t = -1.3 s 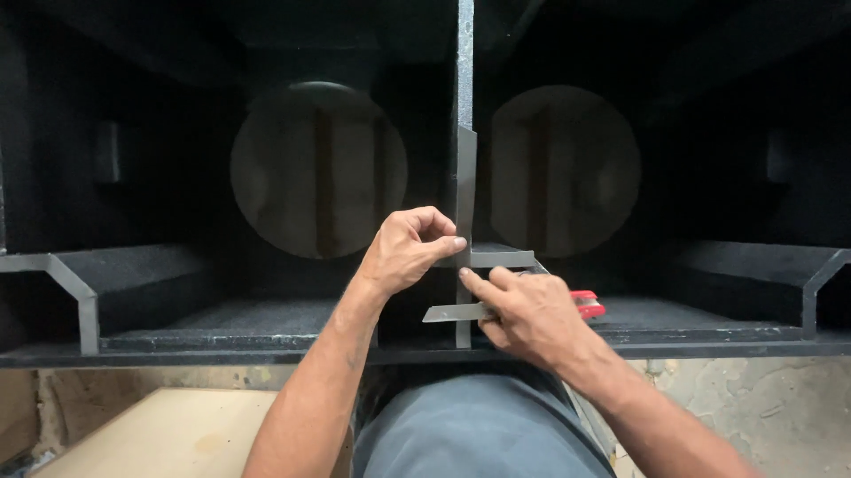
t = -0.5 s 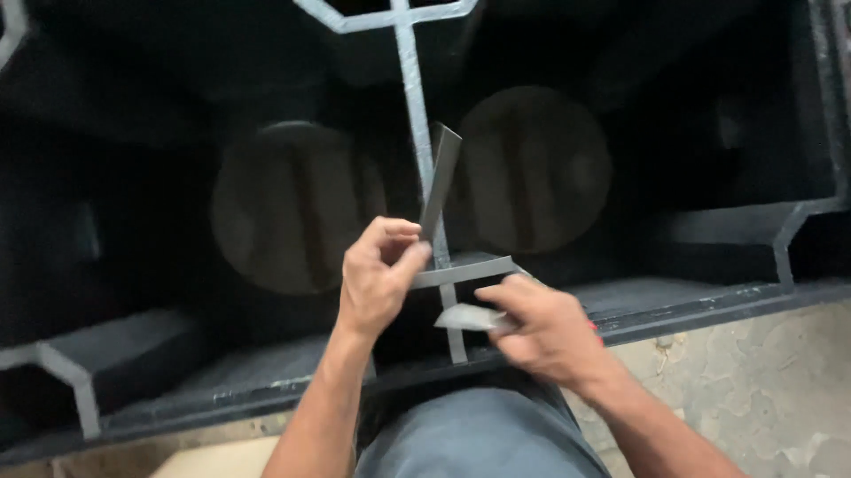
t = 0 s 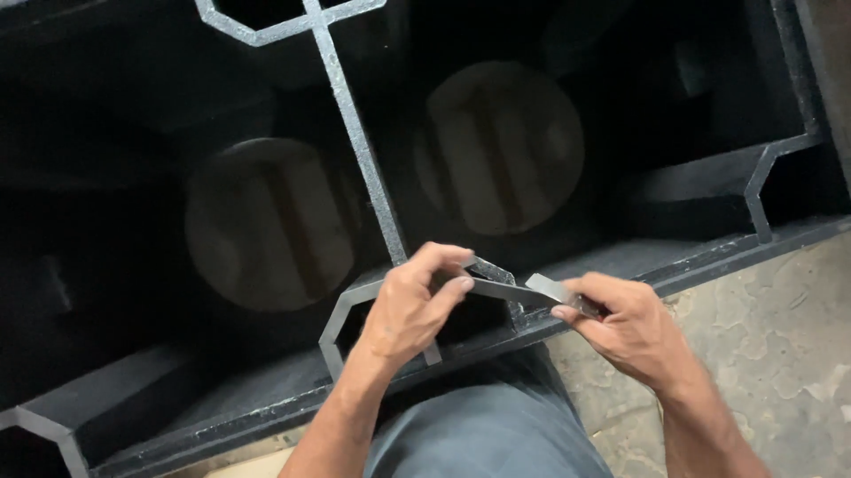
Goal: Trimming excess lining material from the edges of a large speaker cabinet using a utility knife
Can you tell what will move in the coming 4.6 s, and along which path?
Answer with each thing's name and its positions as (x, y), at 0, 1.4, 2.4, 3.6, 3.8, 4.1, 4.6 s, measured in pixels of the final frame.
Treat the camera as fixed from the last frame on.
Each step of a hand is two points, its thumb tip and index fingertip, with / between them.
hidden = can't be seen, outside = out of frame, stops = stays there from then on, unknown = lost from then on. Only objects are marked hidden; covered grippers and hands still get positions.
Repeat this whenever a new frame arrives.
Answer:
red utility knife: (585, 305) (586, 305) (580, 304) (599, 264) (603, 255) (592, 241) (503, 159)
grey foam strip: (512, 293) (512, 285) (515, 284) (528, 287) stops
left hand: (466, 281)/(473, 254) (468, 252)/(456, 251) (470, 251)/(458, 253) (500, 286)/(498, 278) (510, 315)/(502, 305) (467, 266)/(466, 255) (461, 258)/(453, 264)
right hand: (558, 310)/(557, 300) (571, 315)/(571, 321) (573, 311)/(577, 316) (605, 279)/(583, 262) (591, 269)/(560, 256) (585, 254)/(550, 243) (492, 191)/(486, 207)

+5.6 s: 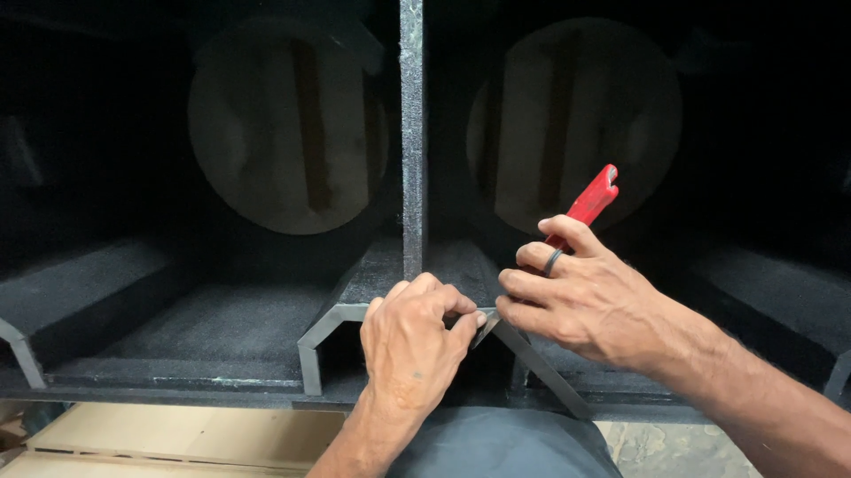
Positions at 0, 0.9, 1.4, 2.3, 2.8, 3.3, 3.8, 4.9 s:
red utility knife: (553, 248) (552, 240) (562, 232) (529, 315) (530, 325) (534, 340) (531, 331) (541, 317)
left hand: (477, 316)/(468, 318) (473, 317)/(468, 321) (475, 314)/(468, 320) (465, 323)/(467, 337) (461, 330)/(478, 322) (477, 328)/(479, 336) (460, 355)/(437, 365) (343, 453)/(351, 429)
right hand: (519, 302)/(511, 298) (521, 288)/(528, 295) (529, 268)/(529, 279) (500, 327)/(482, 311) (499, 336)/(497, 333) (498, 345)/(501, 346) (499, 328)/(504, 334) (503, 347)/(517, 306)

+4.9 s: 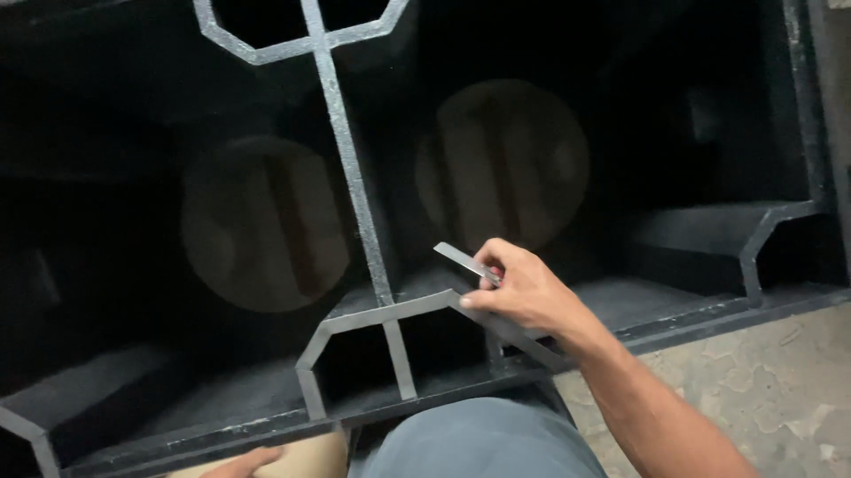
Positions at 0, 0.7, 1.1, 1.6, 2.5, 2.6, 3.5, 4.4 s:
red utility knife: (492, 276) (614, 302) (583, 301) (559, 282) (559, 271) (557, 275) (568, 333) (581, 349)
grey foam strip: (516, 336) (513, 335) (502, 352) (511, 347) (509, 354) (507, 356) (540, 370) (538, 387)
left hand: (353, 447)/(357, 426) (531, 372)/(532, 326) (507, 376)/(497, 344) (536, 358)/(513, 338) (524, 368)/(511, 350) (523, 371)/(509, 351) (578, 386)/(571, 385) (541, 387)/(531, 396)
right hand: (467, 307)/(473, 276) (611, 330)/(594, 286) (593, 309)/(545, 298) (562, 293)/(515, 302) (564, 279)/(517, 293) (562, 286)/(516, 297) (555, 364)/(553, 361) (561, 390)/(556, 377)

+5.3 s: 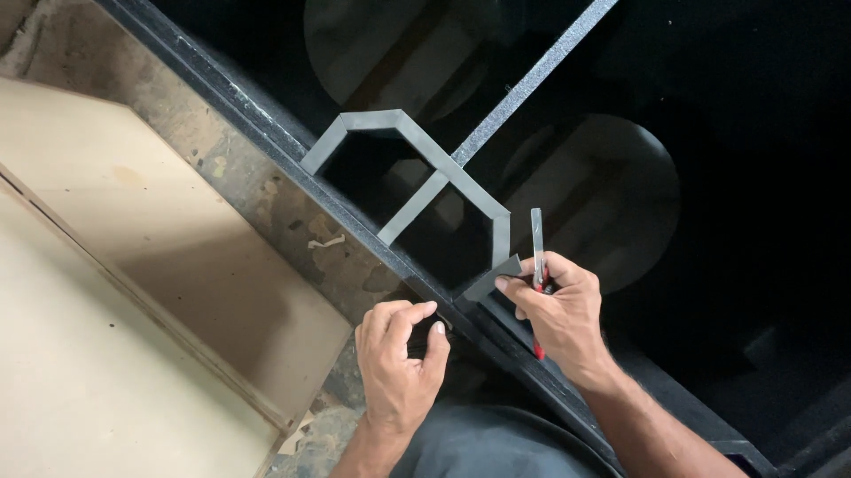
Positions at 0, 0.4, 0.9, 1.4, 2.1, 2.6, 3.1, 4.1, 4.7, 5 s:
red utility knife: (539, 280) (537, 280) (541, 273) (547, 261) (598, 316) (582, 294) (573, 296) (569, 295) (555, 289) (572, 295)
left hand: (436, 325)/(434, 308) (473, 310)/(464, 295) (476, 302)/(468, 285) (481, 299)/(470, 285) (512, 258)/(492, 239) (516, 246)/(516, 239) (510, 245)/(520, 243) stops
right hand: (503, 277)/(512, 281) (505, 274)/(511, 281) (511, 268)/(515, 275) (520, 255)/(521, 264) (613, 332)/(591, 301) (604, 303)/(553, 277) (575, 309)/(536, 281) (577, 308)/(538, 280) (552, 305)/(520, 271) (566, 313)/(535, 282)

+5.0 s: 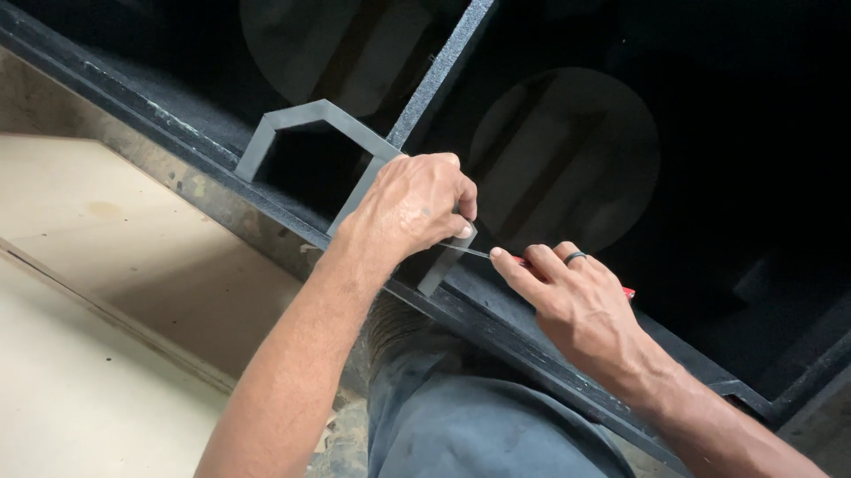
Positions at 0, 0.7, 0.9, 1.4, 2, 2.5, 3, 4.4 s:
red utility knife: (532, 267) (583, 278) (556, 277) (479, 263) (473, 266) (482, 262) (480, 259) (544, 278)
left hand: (460, 224)/(470, 222) (423, 244)/(454, 226) (432, 265)/(453, 252) (443, 283)/(437, 286) (448, 290)/(440, 282) (449, 294)/(445, 281) (445, 288)/(441, 283) (454, 246)/(448, 247)
right hand: (529, 285)/(493, 259) (569, 308)/(572, 239) (526, 288)/(527, 271) (476, 259)/(453, 249) (469, 260)/(458, 264) (472, 254)/(458, 268) (477, 244)/(452, 267) (512, 278)/(507, 280)

